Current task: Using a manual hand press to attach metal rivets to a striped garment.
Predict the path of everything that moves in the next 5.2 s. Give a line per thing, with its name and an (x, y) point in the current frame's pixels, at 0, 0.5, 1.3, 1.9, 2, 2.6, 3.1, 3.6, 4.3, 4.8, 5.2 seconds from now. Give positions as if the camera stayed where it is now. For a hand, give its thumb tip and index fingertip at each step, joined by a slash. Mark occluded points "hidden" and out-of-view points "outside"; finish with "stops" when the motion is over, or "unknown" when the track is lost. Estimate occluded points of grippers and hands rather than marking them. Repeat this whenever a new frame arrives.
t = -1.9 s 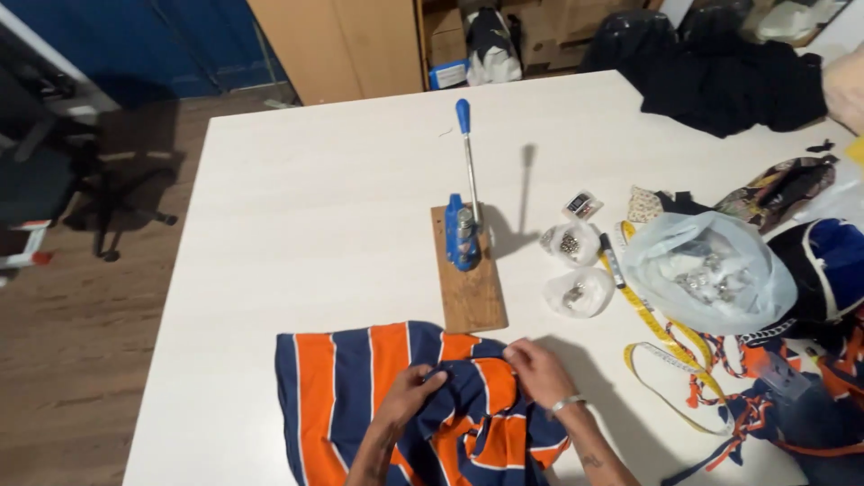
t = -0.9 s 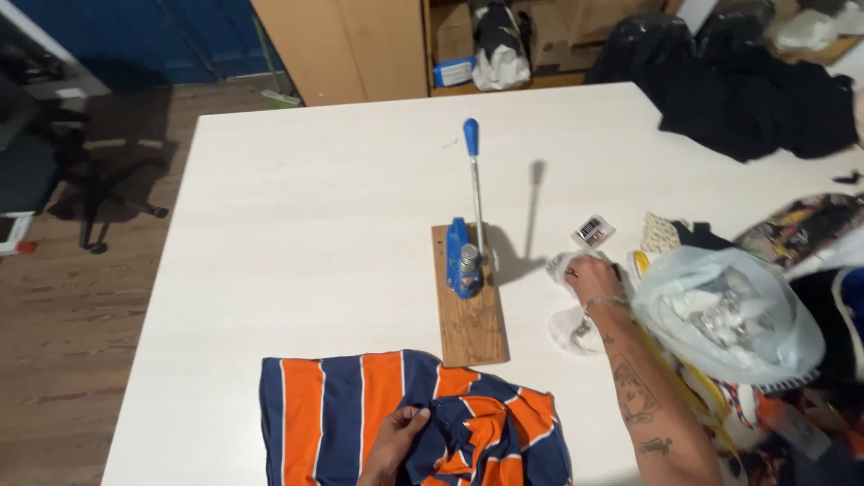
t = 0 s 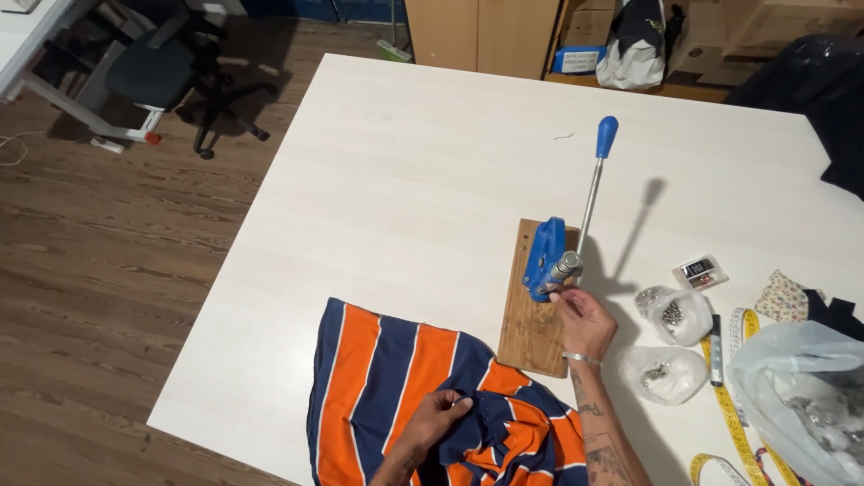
orange and navy striped garment: (439, 405) (438, 406) (445, 428) (460, 431) (461, 429) (459, 397) (462, 382) (459, 381) (455, 400) stops
left hand: (472, 398)/(462, 409) (472, 397)/(457, 410) (497, 384)/(494, 389) (506, 346)/(502, 366) (510, 358)/(510, 377) (509, 296)/(513, 304) (519, 267)/(522, 272) (536, 261)/(534, 266) stops
right hand: (551, 298)/(562, 290) (541, 294)/(553, 287) (517, 388)/(507, 382) (562, 394)/(549, 390) (581, 390)/(571, 386) (565, 302)/(563, 307) (570, 281)/(567, 281) (554, 285)/(567, 279) (560, 285)/(572, 278) (565, 284)/(578, 279) (558, 280)/(573, 277)

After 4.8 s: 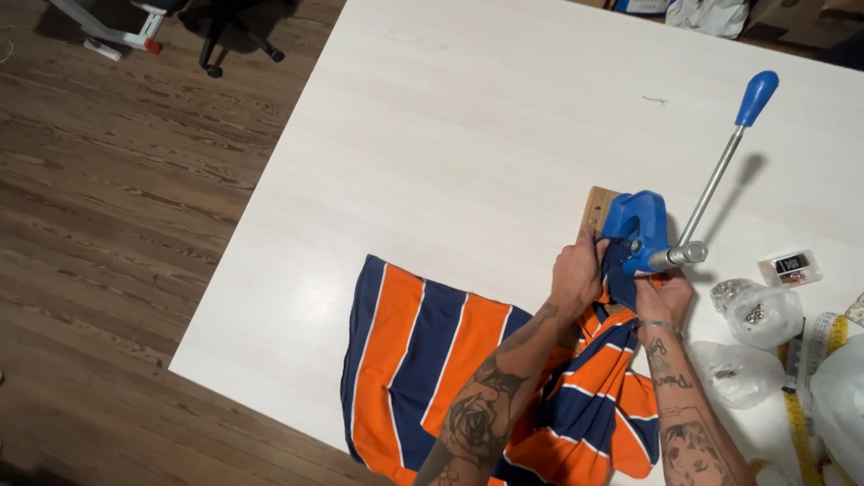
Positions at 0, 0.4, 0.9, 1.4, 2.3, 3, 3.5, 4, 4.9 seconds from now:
left hand: (611, 238)/(601, 245) (608, 238)/(599, 245) (607, 238)/(600, 245) (607, 240)/(600, 246) (608, 243)/(600, 244) (628, 279)/(631, 255) (625, 276)/(629, 260) stops

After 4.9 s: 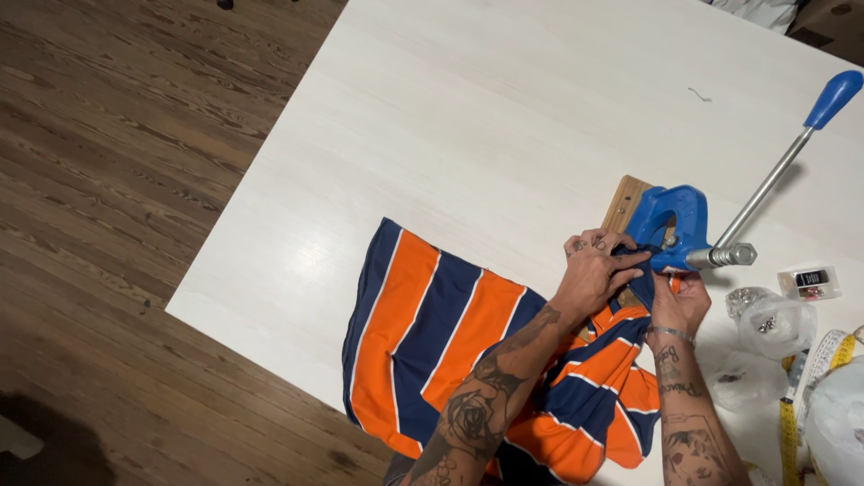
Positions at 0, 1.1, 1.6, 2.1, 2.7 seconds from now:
left hand: (639, 268)/(649, 253) (652, 276)/(650, 254) (641, 267)/(651, 251) (639, 267)/(651, 252) (626, 272)/(631, 263)
right hand: (653, 260)/(666, 262) (651, 269)/(665, 261) (654, 266)/(670, 269) (655, 270)/(668, 272) (686, 281)/(692, 279)

